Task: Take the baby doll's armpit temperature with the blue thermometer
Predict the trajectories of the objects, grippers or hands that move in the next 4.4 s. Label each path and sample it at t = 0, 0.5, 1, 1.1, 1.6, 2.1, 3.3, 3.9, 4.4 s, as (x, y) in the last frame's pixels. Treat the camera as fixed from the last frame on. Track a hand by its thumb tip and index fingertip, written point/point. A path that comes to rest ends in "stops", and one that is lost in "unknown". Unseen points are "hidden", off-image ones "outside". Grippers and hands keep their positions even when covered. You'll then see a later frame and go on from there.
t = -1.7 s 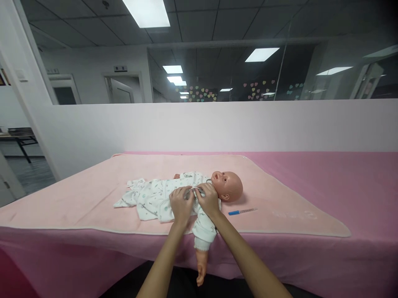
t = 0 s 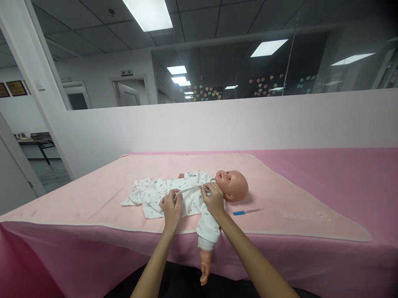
blue-tipped thermometer: (246, 212) (246, 212) (246, 212) (246, 212) (246, 212) (238, 187) hidden hidden hidden
left hand: (180, 194)/(182, 193) (184, 194)/(184, 193) (170, 197)/(170, 191) (167, 196)/(169, 188) (202, 186)/(202, 186) (190, 170)/(190, 173) (192, 177)/(193, 175) (193, 173)/(188, 179) (189, 172)/(185, 178)
right hand: (203, 187)/(202, 190) (204, 187)/(202, 190) (206, 186)/(202, 185) (208, 187)/(203, 181) (255, 208)/(247, 205) (253, 189)/(250, 191) (226, 172)/(222, 175) (239, 173)/(228, 177) (240, 174)/(230, 176)

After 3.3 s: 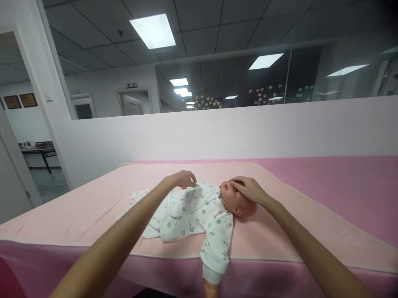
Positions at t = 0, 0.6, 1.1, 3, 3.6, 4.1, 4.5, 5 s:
left hand: (194, 189)/(196, 187) (195, 184)/(190, 190) (192, 183)/(187, 189) (191, 183)/(188, 189) (191, 184)/(189, 189) (218, 200)/(213, 198) (200, 181)/(203, 182) (202, 180)/(206, 184)
right hand: (232, 184)/(228, 186) (247, 185)/(234, 188) (247, 185)/(236, 188) (248, 186)/(238, 187) (248, 185)/(235, 187) (250, 185)/(241, 188) (213, 188)/(212, 192) (225, 179)/(223, 188)

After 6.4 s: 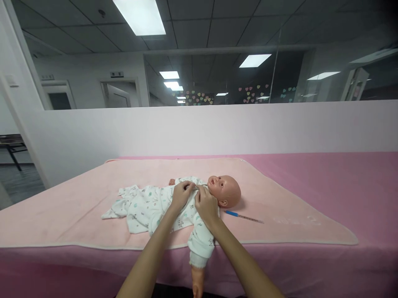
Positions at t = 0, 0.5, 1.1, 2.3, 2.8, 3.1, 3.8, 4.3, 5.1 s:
left hand: (194, 184)/(196, 187) (197, 187)/(198, 187) (196, 190)/(199, 190) (177, 201)/(185, 195) (177, 199)/(183, 194) (178, 201)/(185, 197) (181, 202)/(186, 198) (183, 201)/(185, 199) (184, 201)/(187, 198)
right hand: (200, 193)/(197, 187) (199, 191)/(196, 188) (201, 191)/(197, 189) (195, 195)/(190, 193) (188, 199)/(184, 199) stops

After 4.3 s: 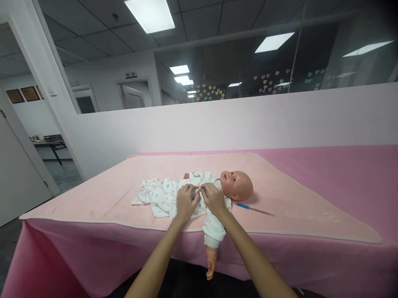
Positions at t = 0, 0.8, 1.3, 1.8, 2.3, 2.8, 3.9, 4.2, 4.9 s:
left hand: (198, 192)/(199, 190) (199, 192)/(201, 190) (197, 192)/(201, 189) (197, 193)/(199, 191) (200, 193)/(201, 191) (183, 196)/(187, 193) (188, 199)/(190, 195) stops
right hand: (203, 189)/(201, 191) (203, 190)/(201, 190) (203, 190)/(200, 189) (203, 190)/(199, 189) (204, 190)/(200, 190) (189, 197)/(186, 197) (192, 194)/(190, 196) stops

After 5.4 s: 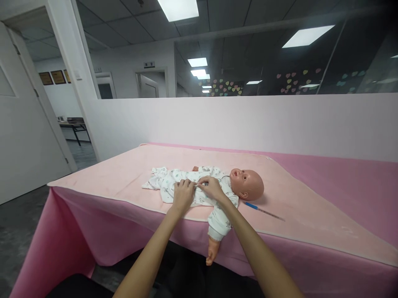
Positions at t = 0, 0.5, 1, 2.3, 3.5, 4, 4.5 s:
blue-tipped thermometer: (263, 211) (263, 211) (263, 211) (263, 211) (256, 195) (246, 190) (231, 174)
left hand: (194, 187)/(196, 185) (192, 187)/(195, 188) (192, 187)/(195, 188) (192, 186)/(195, 187) (188, 183)/(191, 184) stops
right hand: (198, 185)/(197, 186) (198, 184)/(197, 186) (198, 184)/(196, 186) (208, 182)/(205, 182) (259, 187)/(264, 200) (241, 183)/(247, 194) (225, 172)/(225, 187)

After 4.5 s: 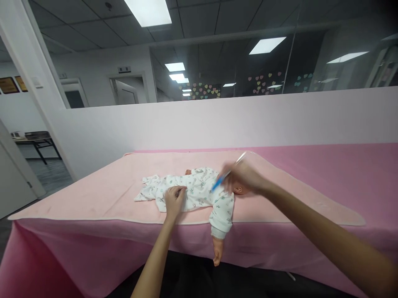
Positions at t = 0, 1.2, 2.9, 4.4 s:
blue-tipped thermometer: (228, 173) hidden (247, 162) (251, 202)
left hand: (183, 190)/(187, 190) (183, 190)/(187, 190) (183, 190)/(187, 190) (220, 183)/(221, 183)
right hand: (223, 172)/(225, 187) (228, 169)/(227, 189) (239, 163)/(243, 166) (246, 177)/(244, 175)

